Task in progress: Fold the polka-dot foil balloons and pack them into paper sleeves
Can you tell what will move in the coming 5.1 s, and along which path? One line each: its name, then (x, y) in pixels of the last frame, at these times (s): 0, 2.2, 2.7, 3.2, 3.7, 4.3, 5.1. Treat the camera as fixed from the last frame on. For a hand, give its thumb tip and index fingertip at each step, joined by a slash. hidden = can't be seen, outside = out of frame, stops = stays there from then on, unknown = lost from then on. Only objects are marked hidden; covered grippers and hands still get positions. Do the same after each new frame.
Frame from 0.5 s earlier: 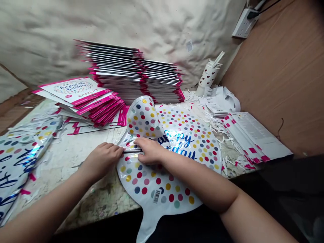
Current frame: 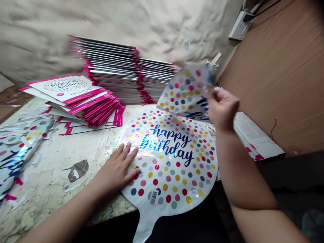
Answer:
polka-dot foil birthday balloon: (187, 93) (163, 134) (157, 146) (156, 147) (155, 151) (153, 173) (150, 172)
right hand: (199, 98)/(194, 95) (162, 159)/(153, 152) (160, 178)/(154, 176) (154, 196)/(148, 183) (158, 207)/(146, 184) (169, 175)/(163, 176) (181, 170)/(172, 174)

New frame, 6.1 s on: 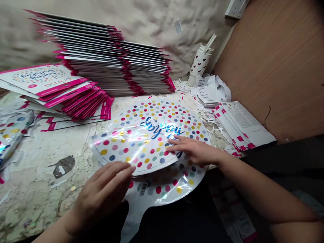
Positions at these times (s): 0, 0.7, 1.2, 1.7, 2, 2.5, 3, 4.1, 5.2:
polka-dot foil birthday balloon: (138, 148) (145, 152) (151, 128) (142, 144) (142, 148) (143, 149) (145, 151) (139, 154) (163, 169)
left hand: (127, 178)/(135, 165) (142, 177)/(148, 159) (148, 144)/(149, 131) (131, 168)/(139, 159) (143, 195)/(150, 184) (157, 191)/(162, 182) (172, 172)/(177, 169) (146, 184)/(152, 162) (147, 177)/(161, 165)
right hand: (185, 154)/(168, 151) (173, 162)/(163, 161) (177, 110)/(174, 113) (170, 156)/(157, 152) (173, 158)/(156, 158) (170, 176)/(154, 159) (177, 160)/(168, 161) (166, 132)/(170, 141) (176, 166)/(174, 147)

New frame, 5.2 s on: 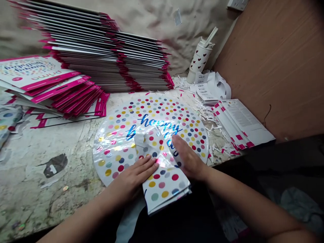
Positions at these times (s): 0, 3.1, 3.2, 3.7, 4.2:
polka-dot foil birthday balloon: (159, 169) hidden (148, 159) (183, 128) (182, 141)
white and pink paper sleeve: (245, 121) hidden (141, 189) (151, 178) (151, 182)
right hand: (174, 165)/(171, 146) (159, 165)/(148, 158) (161, 161)/(154, 155) (190, 130)/(189, 128) (190, 146)/(188, 143)

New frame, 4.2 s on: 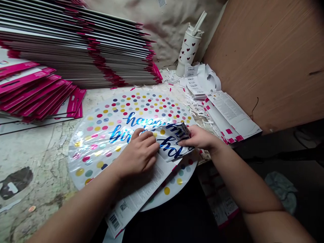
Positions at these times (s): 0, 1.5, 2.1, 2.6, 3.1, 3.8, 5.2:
polka-dot foil birthday balloon: (171, 141) (129, 140) hidden hidden hidden hidden hidden
white and pink paper sleeve: (141, 186) (131, 128) (149, 159) (156, 170) (153, 162) (156, 171) (127, 166)
right hand: (180, 146)/(178, 142) (154, 147)/(148, 132) (148, 120)/(148, 124) (142, 147)/(139, 151) (145, 150)/(142, 151) (148, 156)/(147, 159) (150, 162)/(135, 156)

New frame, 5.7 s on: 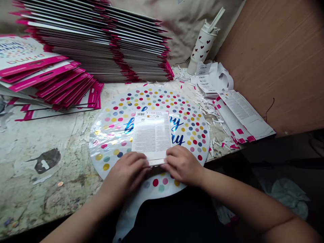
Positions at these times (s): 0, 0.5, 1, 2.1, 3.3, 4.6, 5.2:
polka-dot foil birthday balloon: (151, 109) (151, 109) (151, 109) (151, 109) (151, 136) (149, 119) (151, 117)
white and pink paper sleeve: (152, 137) (149, 137) (150, 132) outside (2, 48) stops
left hand: (147, 169)/(149, 165) (132, 163)/(128, 166) (137, 151)/(137, 150) unknown
right hand: (164, 165)/(166, 162) (164, 156)/(154, 149) (153, 165)/(149, 158) (167, 124)/(166, 95) (171, 156)/(168, 155) (191, 108)/(195, 115) (149, 138)/(152, 120)

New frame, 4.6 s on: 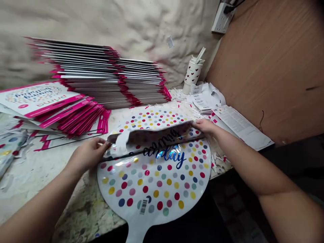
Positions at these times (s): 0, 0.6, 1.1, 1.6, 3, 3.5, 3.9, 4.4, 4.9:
polka-dot foil birthday balloon: (152, 138) (154, 137) (152, 140) (136, 132) (142, 170) (148, 170) (147, 169) (145, 171) (137, 164)
right hand: (190, 126)/(195, 132) (153, 159)/(155, 140) (185, 139)/(193, 127) (125, 165)/(109, 156) (164, 180)/(156, 182) (175, 179)/(166, 178) (182, 173)/(173, 175) (173, 175)/(162, 172) (165, 148)/(168, 158)

